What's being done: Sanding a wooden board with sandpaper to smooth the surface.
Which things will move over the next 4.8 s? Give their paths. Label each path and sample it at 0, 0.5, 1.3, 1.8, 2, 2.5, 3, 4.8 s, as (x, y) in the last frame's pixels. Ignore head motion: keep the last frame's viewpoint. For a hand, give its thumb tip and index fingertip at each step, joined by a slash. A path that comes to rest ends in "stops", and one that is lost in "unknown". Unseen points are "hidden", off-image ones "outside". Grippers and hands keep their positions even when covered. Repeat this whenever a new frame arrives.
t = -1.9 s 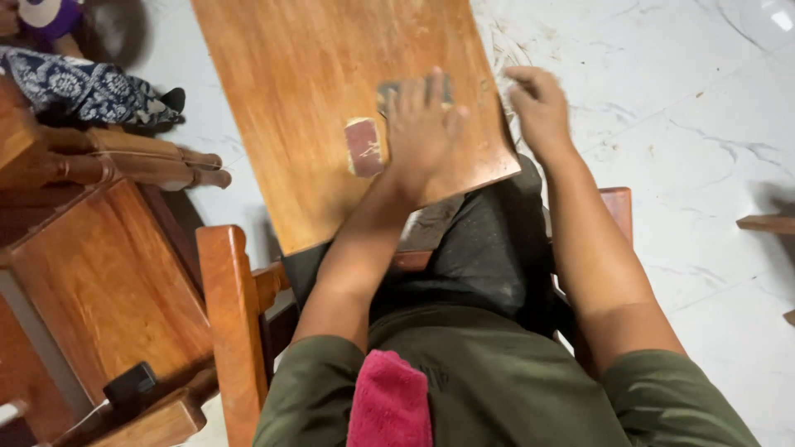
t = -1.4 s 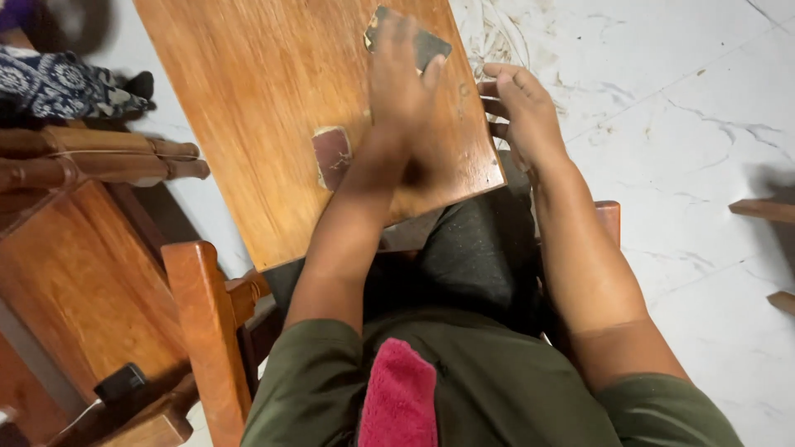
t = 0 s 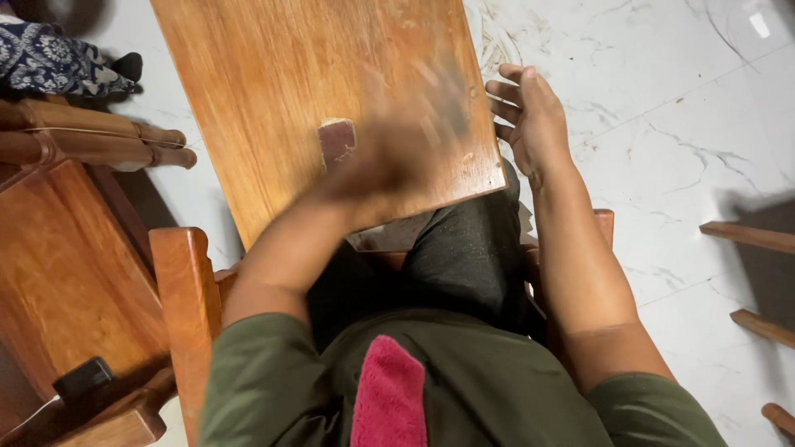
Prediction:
dark grey sanding pad: (441, 102) (410, 83) (479, 145) (489, 158) (419, 190) (420, 114) (398, 149) (363, 169)
reddish-brown sanding pad: (338, 145) (338, 145) (338, 145) (338, 145) (338, 145) (338, 145) (336, 143) (304, 133)
left hand: (400, 81)/(456, 77) (418, 107)/(423, 79) (486, 182)/(495, 149) (459, 198)/(505, 172) (410, 215)/(446, 192) (428, 130)/(429, 95) (319, 129)/(318, 101) (287, 115)/(291, 93)
right hand: (533, 68)/(501, 72) (526, 68)/(496, 73) (523, 71)/(497, 71) (526, 72)/(504, 71) (525, 74)/(506, 72) (479, 102)/(468, 84) (406, 182)/(406, 139) (375, 181)/(362, 148)

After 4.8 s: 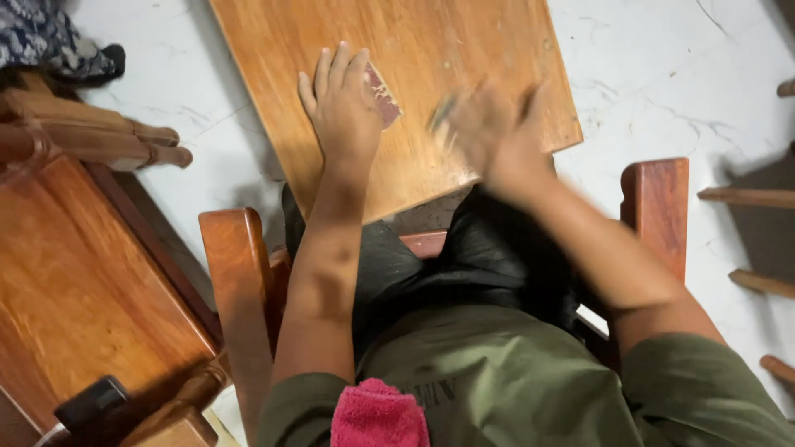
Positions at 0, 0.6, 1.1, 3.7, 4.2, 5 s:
dark grey sanding pad: (455, 127) (485, 77) (479, 120) (555, 98) outside (590, 79)
left hand: (363, 75)/(365, 52) (382, 77)/(367, 51) (379, 77)/(368, 52) (548, 103)/(555, 67) (531, 15)/outside (591, 77)/(607, 65)
right hand: (466, 140)/(457, 103) (483, 102)/(470, 65) (483, 142)/(483, 99) (604, 3)/(580, 5) outside outside

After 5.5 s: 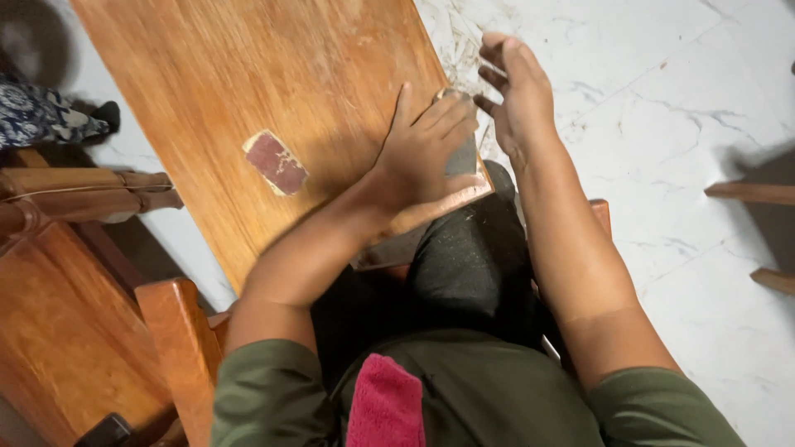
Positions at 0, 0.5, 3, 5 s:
dark grey sanding pad: (457, 134) (476, 168) (407, 125) (394, 48)
reddish-brown sanding pad: (276, 163) (276, 163) (276, 163) (281, 141)
left hand: (480, 192)/(477, 122) (489, 188)/(483, 178) (404, 120)/(417, 149) (267, 113)/(248, 82)
right hand: (512, 41)/(489, 40) (514, 39)/(492, 38) (483, 51)/(464, 52) (420, 80)/(388, 56)

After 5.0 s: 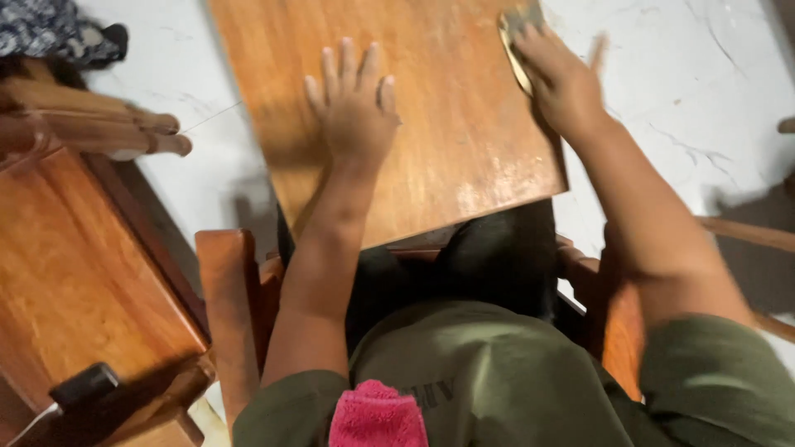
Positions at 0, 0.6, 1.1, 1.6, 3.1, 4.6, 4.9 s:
dark grey sanding pad: (524, 45) (515, 31) (488, 66) (443, 181) (452, 63) hidden hidden
reddish-brown sanding pad: (390, 112) (394, 113) (392, 111) (389, 117) hidden (278, 141) (275, 141)
left hand: (388, 81)/(375, 46) (384, 82)/(371, 47) (383, 78)/(373, 45) (383, 82)/(373, 51) (383, 82)/(372, 52) (304, 155)/(312, 139) (299, 155)/(313, 143)
right hand: (539, 81)/(517, 52) (528, 64)/(504, 28) (515, 80)/(472, 74) (464, 197)/(466, 170) (469, 68)/(454, 64) (340, 87)/(394, 43) (323, 114)/(318, 72)

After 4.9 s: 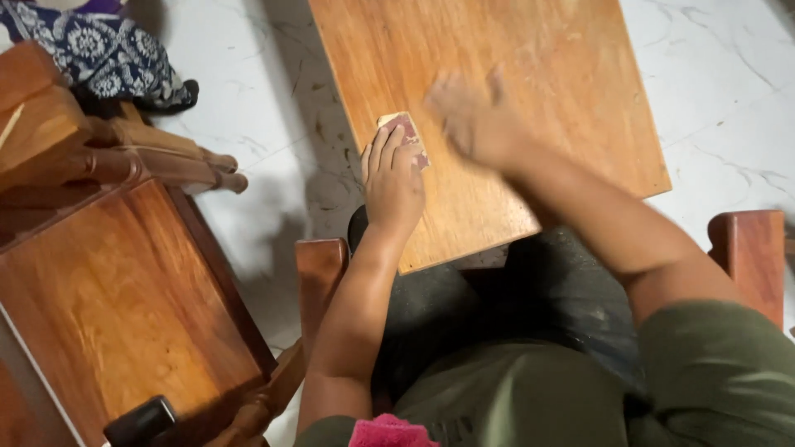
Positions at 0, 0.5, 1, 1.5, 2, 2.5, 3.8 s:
dark grey sanding pad: hidden hidden hidden hidden (475, 182) hidden (408, 131)
reddish-brown sanding pad: (404, 142) (410, 153) (411, 155) (410, 155) (410, 155) (415, 154) (472, 201)
left hand: (409, 163)/(420, 152) (418, 173)/(423, 166) (415, 169)/(423, 167) (420, 169)/(423, 165) (415, 165)/(422, 171) (420, 169)/(427, 170) (479, 213)/(484, 213)
right hand: (442, 118)/(432, 83) (432, 109)/(417, 69) (414, 103)/(396, 69) (437, 115)/(412, 85) (468, 216)/(454, 173) (466, 120)/(463, 73) (413, 156)/(394, 144)

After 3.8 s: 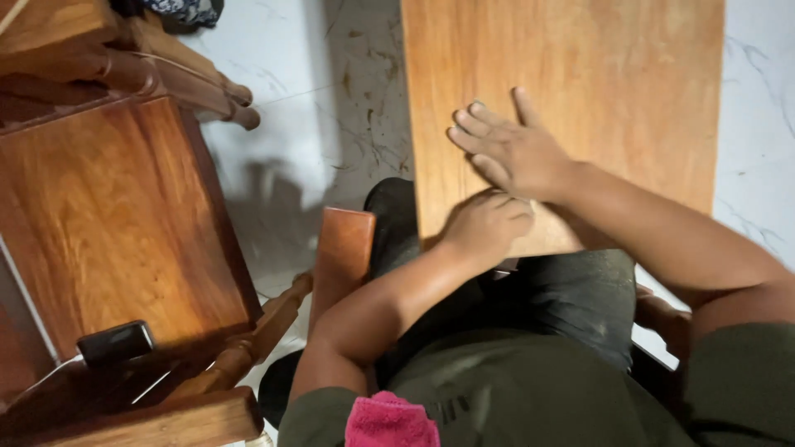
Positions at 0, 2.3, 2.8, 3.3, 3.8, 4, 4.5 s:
dark grey sanding pad: (477, 122) hidden hidden hidden hidden hidden (622, 153)
reddish-brown sanding pad: (518, 209) (521, 195) (524, 200) (468, 132) (464, 119) stops
left hand: (523, 223)/(527, 223) (509, 259)/(534, 219) (522, 233)/(538, 215) (469, 150)/(488, 142) (460, 144)/(474, 125) stops
right hand: (476, 150)/(455, 131) (434, 27)/(435, 53) (465, 51)/(460, 79) (560, 196)/(533, 172) (550, 215)/(552, 170) (634, 151)/(670, 112) (600, 155)/(622, 103)

